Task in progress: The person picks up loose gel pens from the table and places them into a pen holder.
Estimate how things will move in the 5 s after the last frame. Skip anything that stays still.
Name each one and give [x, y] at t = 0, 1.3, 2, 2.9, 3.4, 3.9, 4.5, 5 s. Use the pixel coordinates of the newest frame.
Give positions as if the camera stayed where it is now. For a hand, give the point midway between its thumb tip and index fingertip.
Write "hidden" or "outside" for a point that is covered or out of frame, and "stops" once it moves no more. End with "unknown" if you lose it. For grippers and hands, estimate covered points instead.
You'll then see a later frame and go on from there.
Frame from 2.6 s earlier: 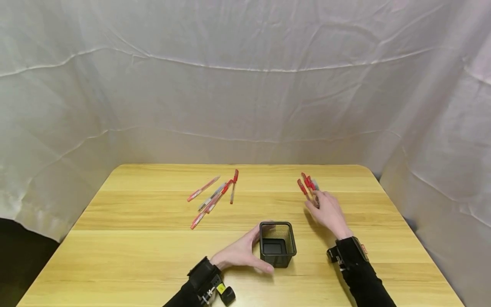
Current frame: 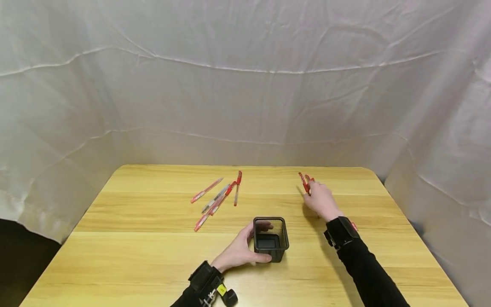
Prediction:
red gel pen: [306, 187] [300, 202] [278, 228] stops
right hand: [308, 194] [300, 200] [290, 210] [309, 198] [314, 197] [311, 198] stops

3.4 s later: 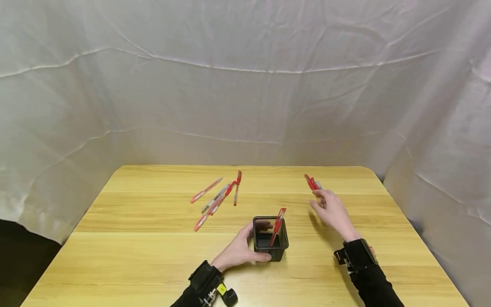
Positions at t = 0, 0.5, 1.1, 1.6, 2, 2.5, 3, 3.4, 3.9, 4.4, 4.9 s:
red gel pen: [312, 188] [312, 188] [312, 188] [312, 188] [311, 189] [309, 192] [309, 190] [308, 192] [309, 201] stops
right hand: [314, 196] [310, 197] [306, 197] [307, 198] [309, 201] [312, 202] [314, 197] [312, 202] [313, 207] [314, 203] [309, 200]

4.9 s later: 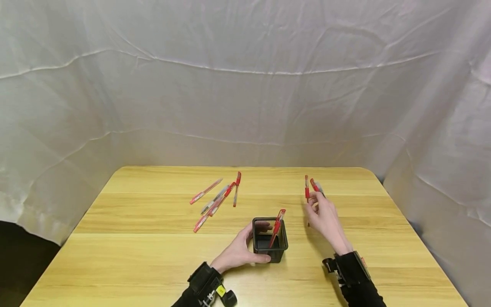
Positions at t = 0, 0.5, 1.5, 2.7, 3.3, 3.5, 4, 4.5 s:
red gel pen: [308, 199] [310, 196] [294, 215] [260, 230] stops
right hand: [309, 201] [309, 197] [295, 220] [306, 211] [312, 208] [312, 206] [311, 204] [308, 203]

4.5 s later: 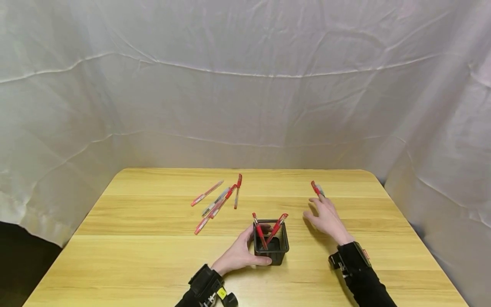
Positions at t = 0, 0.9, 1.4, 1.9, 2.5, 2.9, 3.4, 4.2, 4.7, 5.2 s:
red gel pen: [319, 195] [319, 195] [318, 196] [318, 200] [318, 207] [318, 211] [318, 212] [314, 207] [317, 204] [322, 199]
right hand: [309, 205] [307, 208] [308, 210] [310, 212] [316, 216] [320, 223] [319, 221] [316, 216] [314, 207] [318, 199]

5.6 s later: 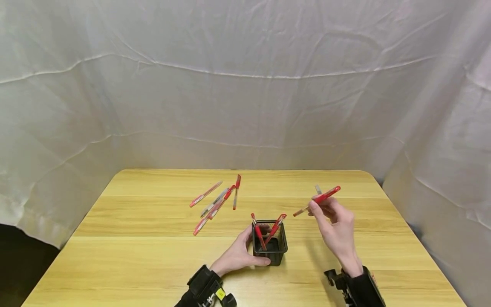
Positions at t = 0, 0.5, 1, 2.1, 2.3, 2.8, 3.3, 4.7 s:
red gel pen: [317, 201] [300, 212] [287, 220] [260, 235] stops
right hand: [313, 203] [297, 213] [286, 221] [293, 213] [293, 212] [300, 213] [309, 210] [325, 201]

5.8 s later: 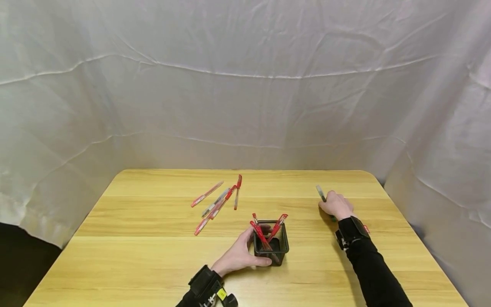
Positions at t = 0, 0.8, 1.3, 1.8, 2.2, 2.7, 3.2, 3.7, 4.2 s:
dark green pen with clear cap: [324, 198] [323, 201] [322, 199] [321, 195] [319, 194] [317, 199] [299, 215] [280, 228] [270, 245]
right hand: [327, 204] [328, 208] [325, 203] [323, 194] [321, 193] [316, 201] [300, 217] [289, 230] [289, 239]

